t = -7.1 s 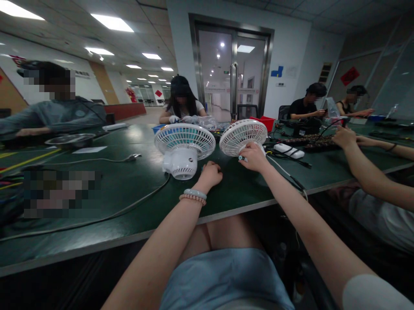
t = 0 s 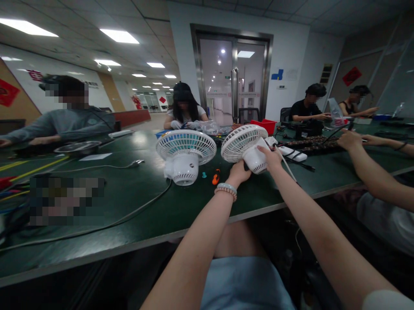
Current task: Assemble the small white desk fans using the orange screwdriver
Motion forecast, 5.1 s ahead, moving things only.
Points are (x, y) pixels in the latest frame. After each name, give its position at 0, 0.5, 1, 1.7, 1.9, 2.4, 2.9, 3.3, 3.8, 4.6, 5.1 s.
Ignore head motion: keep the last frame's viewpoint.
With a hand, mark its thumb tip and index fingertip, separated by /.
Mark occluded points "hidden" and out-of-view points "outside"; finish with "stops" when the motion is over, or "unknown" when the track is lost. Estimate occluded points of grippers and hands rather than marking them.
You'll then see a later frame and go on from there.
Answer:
small teal knob: (204, 175) (204, 175) (204, 175) (204, 175) (204, 175) (204, 175) (204, 177) (205, 172) (202, 167) (198, 165) (197, 167)
left hand: (252, 171)/(248, 161) (259, 172)/(250, 158) (255, 171)/(248, 156) (216, 156)/(219, 135) (182, 157)/(174, 138) (174, 161)/(164, 147) (178, 163)/(168, 149) (186, 167)/(164, 151) (192, 169)/(164, 152) (190, 167)/(161, 153) (189, 165)/(158, 158)

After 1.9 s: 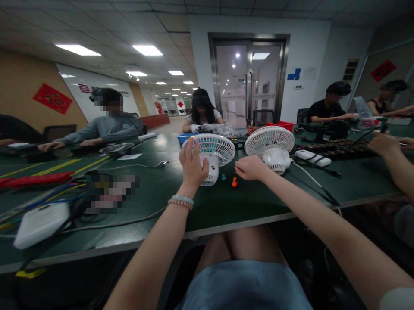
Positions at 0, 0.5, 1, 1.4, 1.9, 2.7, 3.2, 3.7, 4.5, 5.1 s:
small teal knob: (224, 177) (224, 177) (224, 176) (225, 171) (223, 166) (220, 164) (219, 167) stops
left hand: (206, 157)/(199, 139) (198, 160)/(190, 147) (201, 162)/(193, 149) (208, 166)/(189, 151) (213, 168)/(189, 152) (211, 166)/(187, 152) (211, 164)/(183, 157) (214, 166)/(183, 158) stops
right hand: (237, 168)/(239, 169) (224, 178)/(220, 173) (227, 174)/(224, 174) (227, 171)/(225, 171) (224, 169)/(224, 167) (221, 167)/(219, 164) stops

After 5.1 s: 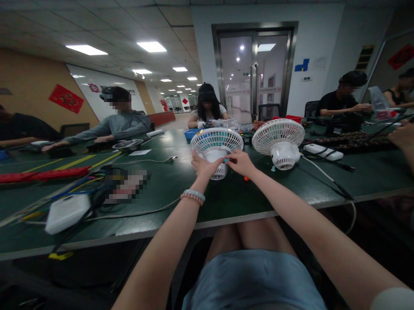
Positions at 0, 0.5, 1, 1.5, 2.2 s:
left hand: (221, 160)/(194, 151) (221, 160)/(195, 150) (221, 160)/(196, 150) (221, 160)/(197, 150) (226, 166)/(226, 156)

